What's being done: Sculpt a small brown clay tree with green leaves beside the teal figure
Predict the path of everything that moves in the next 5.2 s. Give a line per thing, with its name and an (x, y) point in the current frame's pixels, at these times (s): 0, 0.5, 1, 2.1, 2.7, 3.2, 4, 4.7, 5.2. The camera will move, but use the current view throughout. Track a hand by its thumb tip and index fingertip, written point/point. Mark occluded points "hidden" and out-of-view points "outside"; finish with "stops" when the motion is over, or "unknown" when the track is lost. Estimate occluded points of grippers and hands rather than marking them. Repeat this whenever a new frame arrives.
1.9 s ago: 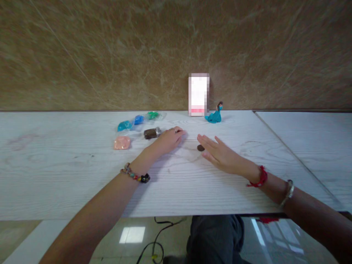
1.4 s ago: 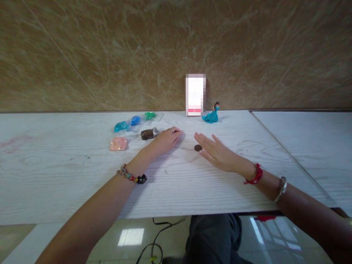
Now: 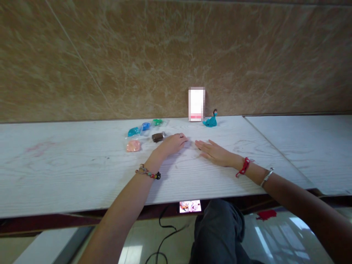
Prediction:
brown clay in clear plastic bag: (158, 137) (158, 137) (158, 137) (171, 131) (191, 137) (193, 139) (192, 138) (191, 136) (172, 132)
small strip of brown clay: hidden hidden hidden hidden hidden hidden hidden (201, 134) (223, 113)
left hand: (185, 143)/(188, 141) (185, 142)/(188, 141) (185, 142)/(188, 141) (173, 136)/(171, 130) (192, 143)/(190, 135) (193, 143)/(194, 136) (194, 141)/(190, 133) (194, 140)/(188, 125) (175, 134)/(170, 123)
right hand: (202, 154)/(194, 144) (202, 155)/(195, 147) (203, 154)/(195, 145) (196, 136)/(191, 135) (198, 138)/(195, 135) (198, 142)/(195, 134) (196, 141)/(193, 136) (198, 136)/(195, 136) (226, 110)/(220, 113)

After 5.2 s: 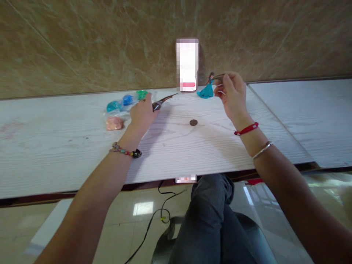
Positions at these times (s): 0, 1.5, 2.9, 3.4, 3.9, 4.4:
brown clay in clear plastic bag: (157, 106) (141, 108) stops
small strip of brown clay: (218, 76) (199, 113) (197, 113) (201, 114) (203, 114) (190, 113)
left hand: (161, 109)/(153, 94) (175, 115)/(177, 110) (171, 112)/(173, 112) (172, 113)/(174, 112) (168, 107)/(170, 108) (186, 114)/(185, 112)
right hand: (223, 72)/(215, 77) (198, 115)/(192, 112) (198, 116)/(194, 107) (203, 116)/(198, 108) (203, 117)/(198, 116) (191, 114)/(187, 115)

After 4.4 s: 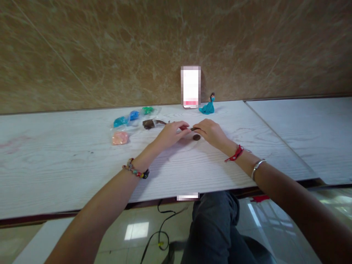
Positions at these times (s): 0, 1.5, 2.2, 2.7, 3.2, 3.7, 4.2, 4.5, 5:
small strip of brown clay: (194, 129) (191, 123) (193, 122) (191, 117) (193, 124) (191, 120) (189, 124) (191, 124) (211, 117)
left hand: (190, 131)/(190, 128) (188, 131)/(189, 121) (188, 127)/(186, 129) (185, 127)/(183, 127) (185, 128)/(186, 132) (183, 128)/(187, 124) (185, 128)/(183, 128) (184, 127)/(185, 125) (161, 109)/(161, 111)
right hand: (195, 130)/(191, 130) (194, 121)/(192, 120) (199, 116)/(198, 116) (198, 119)/(195, 116) (197, 116)/(199, 121) (195, 123)/(196, 122) (193, 125)/(198, 123) (194, 119)/(196, 123) (210, 112)/(209, 114)

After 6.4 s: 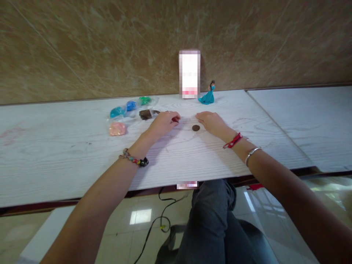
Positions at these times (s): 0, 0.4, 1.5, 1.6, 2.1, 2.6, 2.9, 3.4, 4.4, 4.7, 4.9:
small strip of brown clay: hidden hidden (195, 119) (195, 119) (194, 118) (197, 118) (199, 118) (197, 123) (197, 117) (190, 120) (188, 122)
left hand: (176, 124)/(181, 121) (177, 120)/(179, 116) (179, 121)/(181, 119) (179, 122)/(180, 119) (177, 123)/(177, 121) (177, 122)/(177, 120) (177, 122)/(177, 121) (177, 124)/(177, 122) (182, 119)/(182, 114) (188, 120)/(185, 114) (189, 121)/(186, 114)
right hand: (200, 121)/(195, 120) (200, 124)/(195, 116) (197, 119)/(193, 116) (195, 119)/(192, 118) (196, 120)/(191, 118) (197, 120)/(194, 122) (201, 122)/(195, 118) (200, 123)/(192, 120) (193, 120)/(192, 117) (188, 123)/(184, 121) (186, 126)/(182, 123)

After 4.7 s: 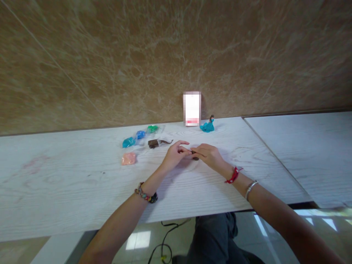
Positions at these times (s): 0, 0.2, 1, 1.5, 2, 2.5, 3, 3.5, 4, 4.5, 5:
brown clay in clear plastic bag: (155, 144) (155, 144) (155, 144) (155, 144) (155, 144) (151, 141) (162, 141) (167, 141) (162, 140) (160, 141) (158, 142)
small strip of brown clay: (194, 152) (192, 153) hidden hidden (207, 149) (198, 144) (188, 139) (178, 138) (206, 138) (207, 140) (207, 142)
left hand: (192, 152)/(189, 145) (193, 153)/(190, 145) (173, 140)/(172, 137) (175, 141)/(175, 139) (173, 141)/(173, 140) (164, 139)/(166, 136) (162, 145)/(161, 138) (167, 144)/(168, 135) (162, 144)/(162, 136) (168, 143)/(168, 134) (174, 144)/(176, 140)
right hand: (192, 154)/(189, 152) (190, 157)/(187, 153) (208, 156)/(199, 151) (205, 158)/(199, 150) (204, 150)/(201, 147) (206, 147)/(200, 143) (186, 143)/(184, 138) (173, 142)/(170, 139) (204, 133)/(200, 133) (204, 148)/(200, 145) (205, 149)/(199, 146)

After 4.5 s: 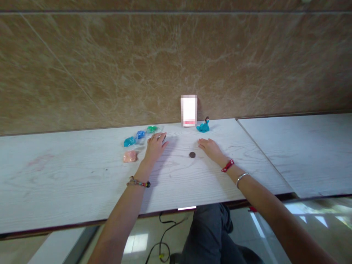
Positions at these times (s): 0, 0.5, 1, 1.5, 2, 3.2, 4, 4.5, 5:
small strip of brown clay: (202, 140) (202, 141) (203, 143) (198, 147) hidden (204, 151) hidden hidden hidden
left hand: (167, 142)/(167, 134) (172, 144)/(175, 140) (177, 146)/(179, 145) (180, 148)/(184, 145) (180, 145)/(182, 145) (179, 146)/(181, 143) stops
right hand: (200, 147)/(196, 145) (201, 148)/(195, 145) (204, 147)/(198, 143) (202, 149)/(196, 144) (200, 151)/(194, 148) (202, 152)/(197, 148) (202, 153)/(196, 147) (201, 158)/(196, 150) (203, 160)/(198, 150)

